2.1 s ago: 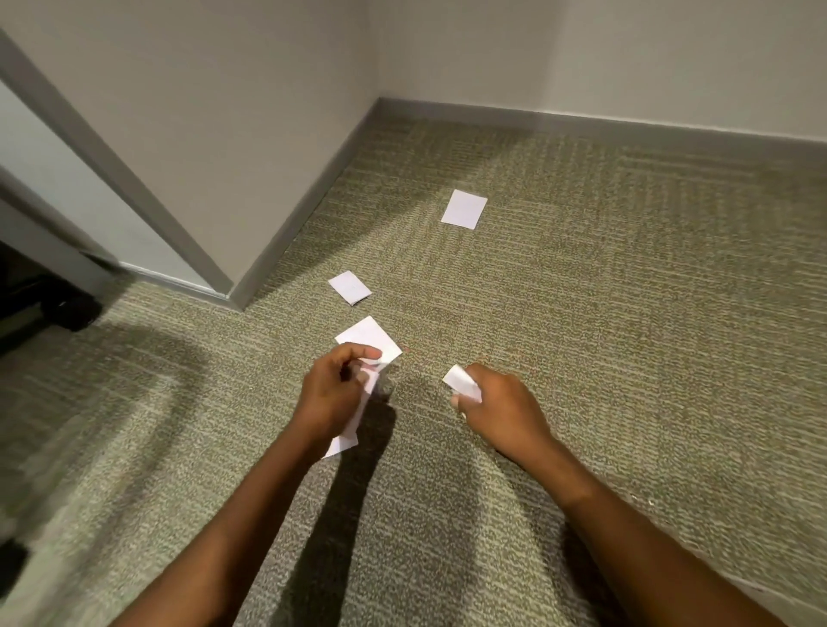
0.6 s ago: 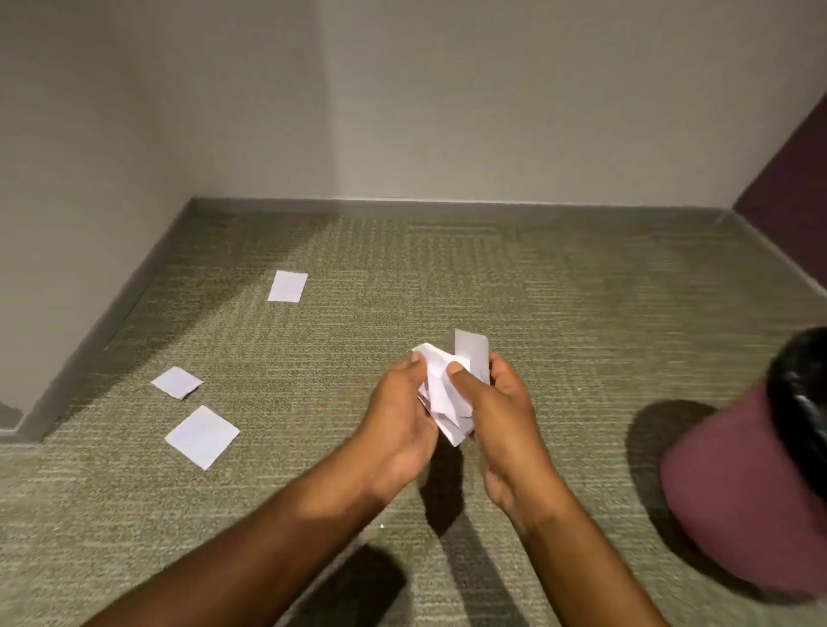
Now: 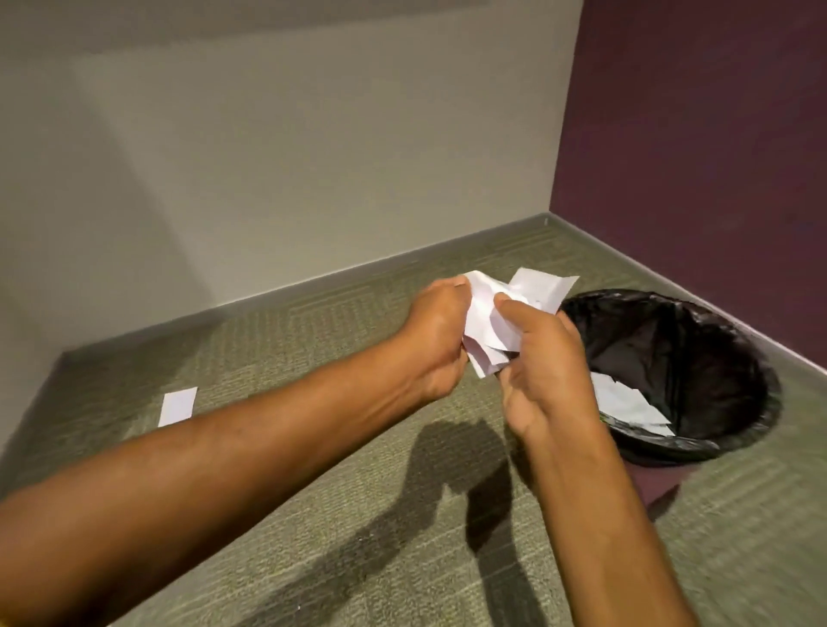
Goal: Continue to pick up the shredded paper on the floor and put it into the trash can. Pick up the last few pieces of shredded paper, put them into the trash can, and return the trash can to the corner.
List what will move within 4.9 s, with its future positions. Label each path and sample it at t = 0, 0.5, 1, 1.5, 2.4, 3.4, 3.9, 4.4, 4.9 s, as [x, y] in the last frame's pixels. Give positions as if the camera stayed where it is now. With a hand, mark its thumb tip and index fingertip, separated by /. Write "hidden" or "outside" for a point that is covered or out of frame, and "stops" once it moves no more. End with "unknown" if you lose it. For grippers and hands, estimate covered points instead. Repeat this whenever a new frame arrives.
bunch of white paper scraps: [491, 323] [613, 331] hidden hidden hidden hidden hidden hidden hidden
folded white paper scrap: [538, 295] [698, 321] hidden hidden hidden hidden hidden hidden hidden
large white paper piece: [78, 566] [78, 566] [78, 566] [83, 571] [92, 580] [59, 532] [56, 527] [50, 523] [46, 523]
small white paper piece: [56, 551] [56, 551] [56, 551] [56, 551] [56, 551] [89, 535] stops
square white paper piece: [178, 406] [178, 406] [178, 406] [178, 406] [178, 406] [178, 406] [178, 406] [169, 407] [157, 415]
left hand: [463, 295]/[479, 295] [613, 273]/[610, 299] [566, 258]/[572, 287] [404, 334]/[411, 338] [118, 582]/[78, 590] [84, 539]/[53, 538] [77, 541]/[57, 538] stops
right hand: [493, 307]/[503, 289] [637, 300]/[664, 307] [641, 310]/[677, 318] [445, 356]/[441, 346] [330, 584]/[335, 562] [266, 520]/[269, 495] [176, 448]/[169, 425] [147, 435]/[176, 391] [149, 429]/[161, 403]

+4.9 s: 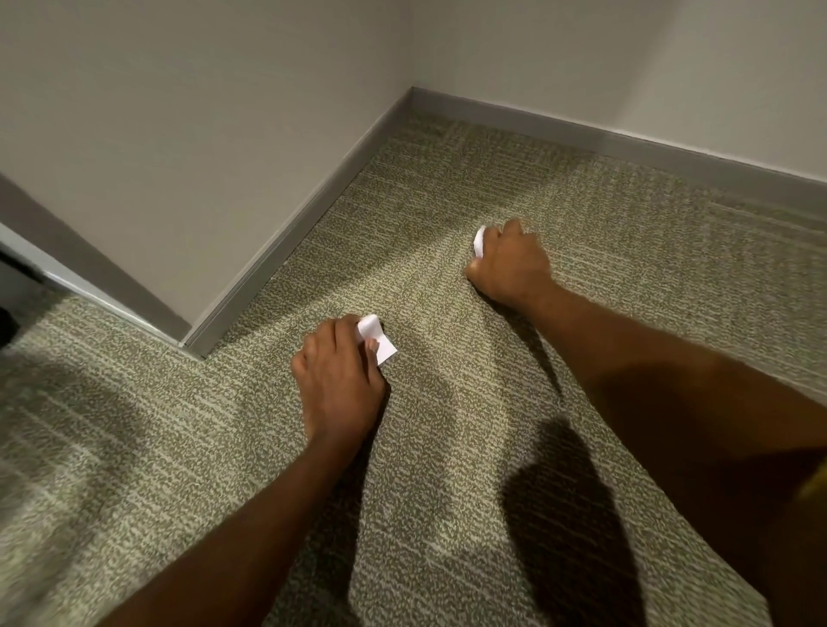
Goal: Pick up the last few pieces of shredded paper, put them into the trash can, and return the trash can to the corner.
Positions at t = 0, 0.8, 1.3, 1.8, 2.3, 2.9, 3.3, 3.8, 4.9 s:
large white paper piece: [371, 331] [387, 373] outside hidden hidden hidden hidden hidden hidden
small white paper piece: [382, 346] [386, 378] [697, 588] hidden hidden hidden hidden hidden hidden
square white paper piece: [481, 242] [509, 423] [741, 575] outside hidden hidden hidden hidden hidden
left hand: [368, 342]/[353, 325] [386, 405]/[367, 360] [667, 566]/[671, 522] unknown
right hand: [473, 259]/[497, 232] [548, 443]/[538, 431] outside unknown

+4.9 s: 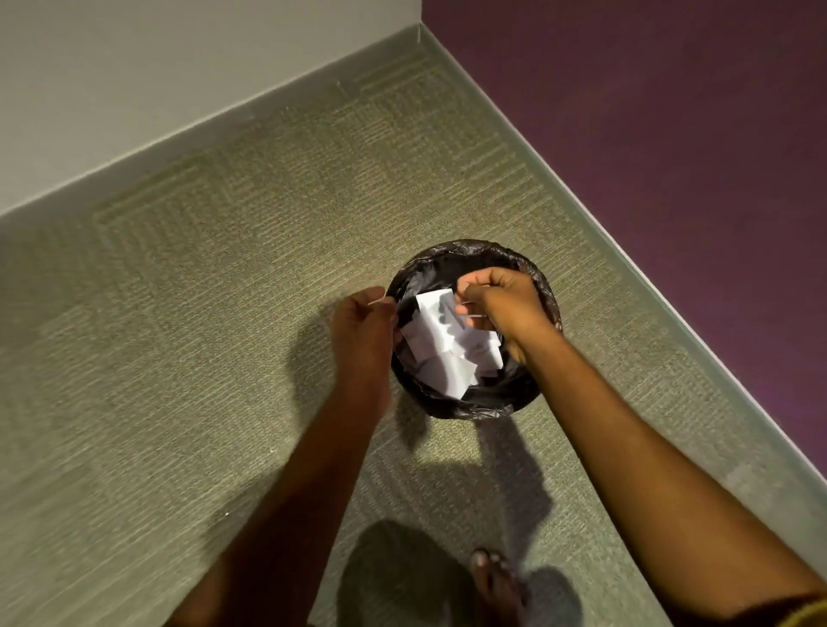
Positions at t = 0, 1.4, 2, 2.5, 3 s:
pink trash can with black liner: [470, 330] [456, 346] [441, 163] [421, 36] [413, 23]
left hand: [389, 306]/[387, 297] [417, 346]/[407, 352] [375, 101]/[378, 114] outside outside
right hand: [466, 297]/[460, 292] [514, 371]/[515, 393] [480, 157]/[485, 153] [459, 26]/[462, 28] [445, 14]/[452, 30]

